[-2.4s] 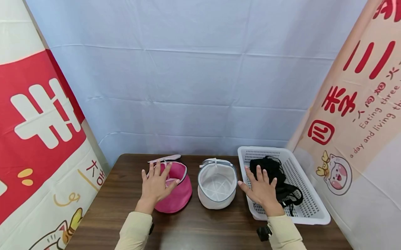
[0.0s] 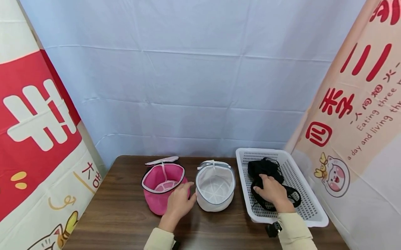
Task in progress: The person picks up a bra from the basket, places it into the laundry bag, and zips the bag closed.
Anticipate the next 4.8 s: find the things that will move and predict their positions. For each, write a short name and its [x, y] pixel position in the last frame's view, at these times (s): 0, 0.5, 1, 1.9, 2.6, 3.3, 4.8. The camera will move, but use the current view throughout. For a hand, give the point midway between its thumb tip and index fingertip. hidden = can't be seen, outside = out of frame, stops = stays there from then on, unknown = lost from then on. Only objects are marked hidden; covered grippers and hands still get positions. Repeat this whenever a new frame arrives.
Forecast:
black bra: [283, 194] [283, 194] [273, 195] [273, 195] [274, 194] [267, 193] [267, 195]
right hand: [262, 181] [266, 185] [265, 191] [262, 192] [265, 193] [269, 187] [269, 187]

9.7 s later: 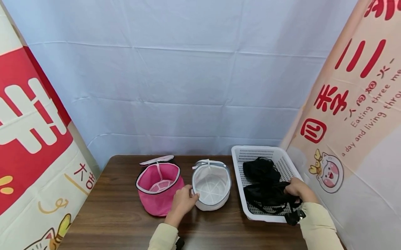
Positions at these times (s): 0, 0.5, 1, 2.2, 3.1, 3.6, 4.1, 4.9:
black bra: hidden hidden [263, 197] hidden hidden [272, 193] [276, 187] [275, 176]

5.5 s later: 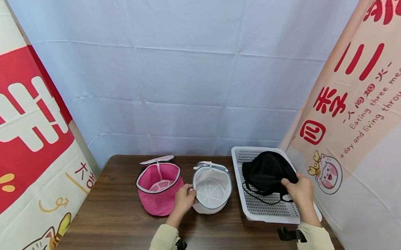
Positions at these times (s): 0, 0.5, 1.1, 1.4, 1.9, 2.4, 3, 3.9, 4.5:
black bra: [270, 172] [267, 168] [262, 166] [258, 166] [247, 166] [239, 167] [230, 168] [220, 174] [216, 174]
white mesh laundry bag: [212, 189] [213, 190] [212, 190] [213, 191] [213, 191] [213, 192] [213, 195] [213, 198] [212, 198]
right hand: [293, 177] [290, 175] [285, 172] [280, 171] [269, 171] [260, 170] [252, 172] [240, 175] [236, 177]

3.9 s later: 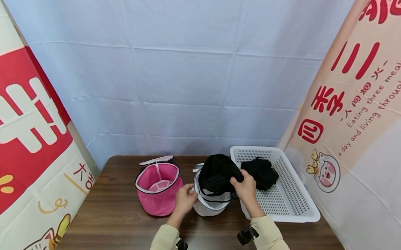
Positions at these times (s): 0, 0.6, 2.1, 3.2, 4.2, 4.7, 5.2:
black bra: [219, 174] [215, 174] [212, 185] [211, 187] [209, 188] stops
right hand: [239, 175] [235, 176] [228, 181] [225, 181] [222, 182] [224, 184] [224, 185]

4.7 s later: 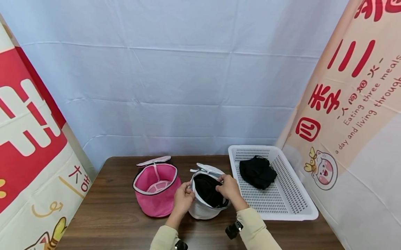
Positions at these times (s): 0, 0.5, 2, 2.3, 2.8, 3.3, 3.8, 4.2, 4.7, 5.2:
right hand: [222, 184] [223, 185] [226, 184] [228, 184] [230, 188] [230, 190] [230, 183] [228, 182] [230, 177] [229, 175]

